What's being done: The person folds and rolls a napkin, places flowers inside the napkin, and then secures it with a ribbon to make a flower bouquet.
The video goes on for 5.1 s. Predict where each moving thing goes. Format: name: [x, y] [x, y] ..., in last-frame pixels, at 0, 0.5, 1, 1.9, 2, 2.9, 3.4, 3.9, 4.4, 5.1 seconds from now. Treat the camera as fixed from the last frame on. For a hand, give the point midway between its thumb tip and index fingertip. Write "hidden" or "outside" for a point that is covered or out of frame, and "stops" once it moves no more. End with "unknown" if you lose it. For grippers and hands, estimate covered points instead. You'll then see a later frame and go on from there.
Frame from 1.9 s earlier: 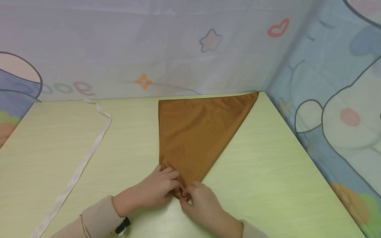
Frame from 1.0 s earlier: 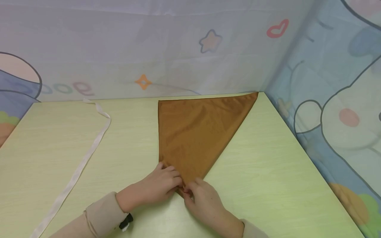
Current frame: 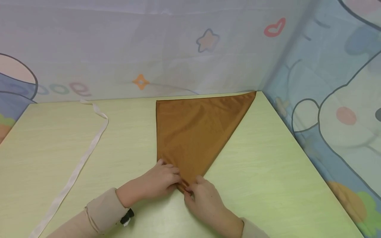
left hand: [177, 180] [179, 178] [179, 178] [181, 177] [181, 175] [180, 171] [180, 172] [181, 170] stops
right hand: [186, 188] [187, 186] [189, 185] [189, 184] [190, 184] [191, 179] [191, 179] [192, 176] stops

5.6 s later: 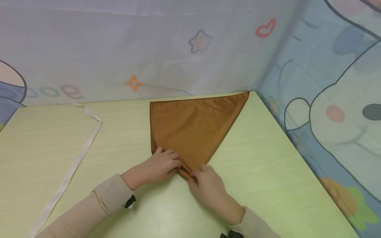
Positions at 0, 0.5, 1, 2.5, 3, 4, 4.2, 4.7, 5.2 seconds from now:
left hand: [177, 167] [177, 166] [178, 164] [179, 160] [181, 159] [180, 158] [181, 157] [182, 155] [182, 154]
right hand: [190, 174] [190, 175] [191, 173] [192, 170] [194, 168] [195, 168] [195, 166] stops

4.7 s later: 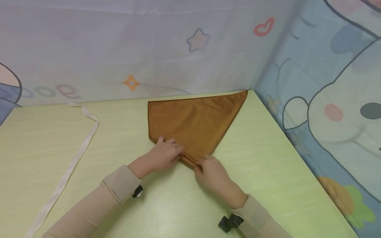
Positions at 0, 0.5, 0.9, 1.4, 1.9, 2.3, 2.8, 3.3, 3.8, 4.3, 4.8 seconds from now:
left hand: [180, 155] [181, 154] [180, 154] [181, 152] [182, 151] [183, 150] [181, 149] [181, 149] [183, 147] [183, 145] [184, 144]
right hand: [195, 164] [194, 163] [195, 162] [196, 159] [196, 160] [197, 158] [196, 157] [197, 157] [198, 155] stops

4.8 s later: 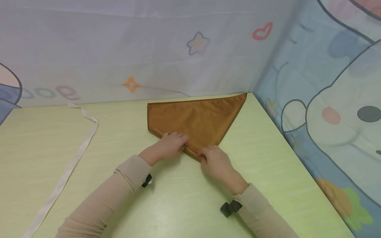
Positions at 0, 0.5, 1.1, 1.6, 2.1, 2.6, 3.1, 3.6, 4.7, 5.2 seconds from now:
brown cloth napkin: [193, 122] [194, 122] [195, 121] [193, 122] [193, 122] [194, 121] [194, 121] [191, 123] [186, 130] [186, 129]
left hand: [184, 146] [183, 146] [185, 144] [184, 144] [184, 144] [184, 145] [185, 144] [184, 146] [181, 154] [180, 153]

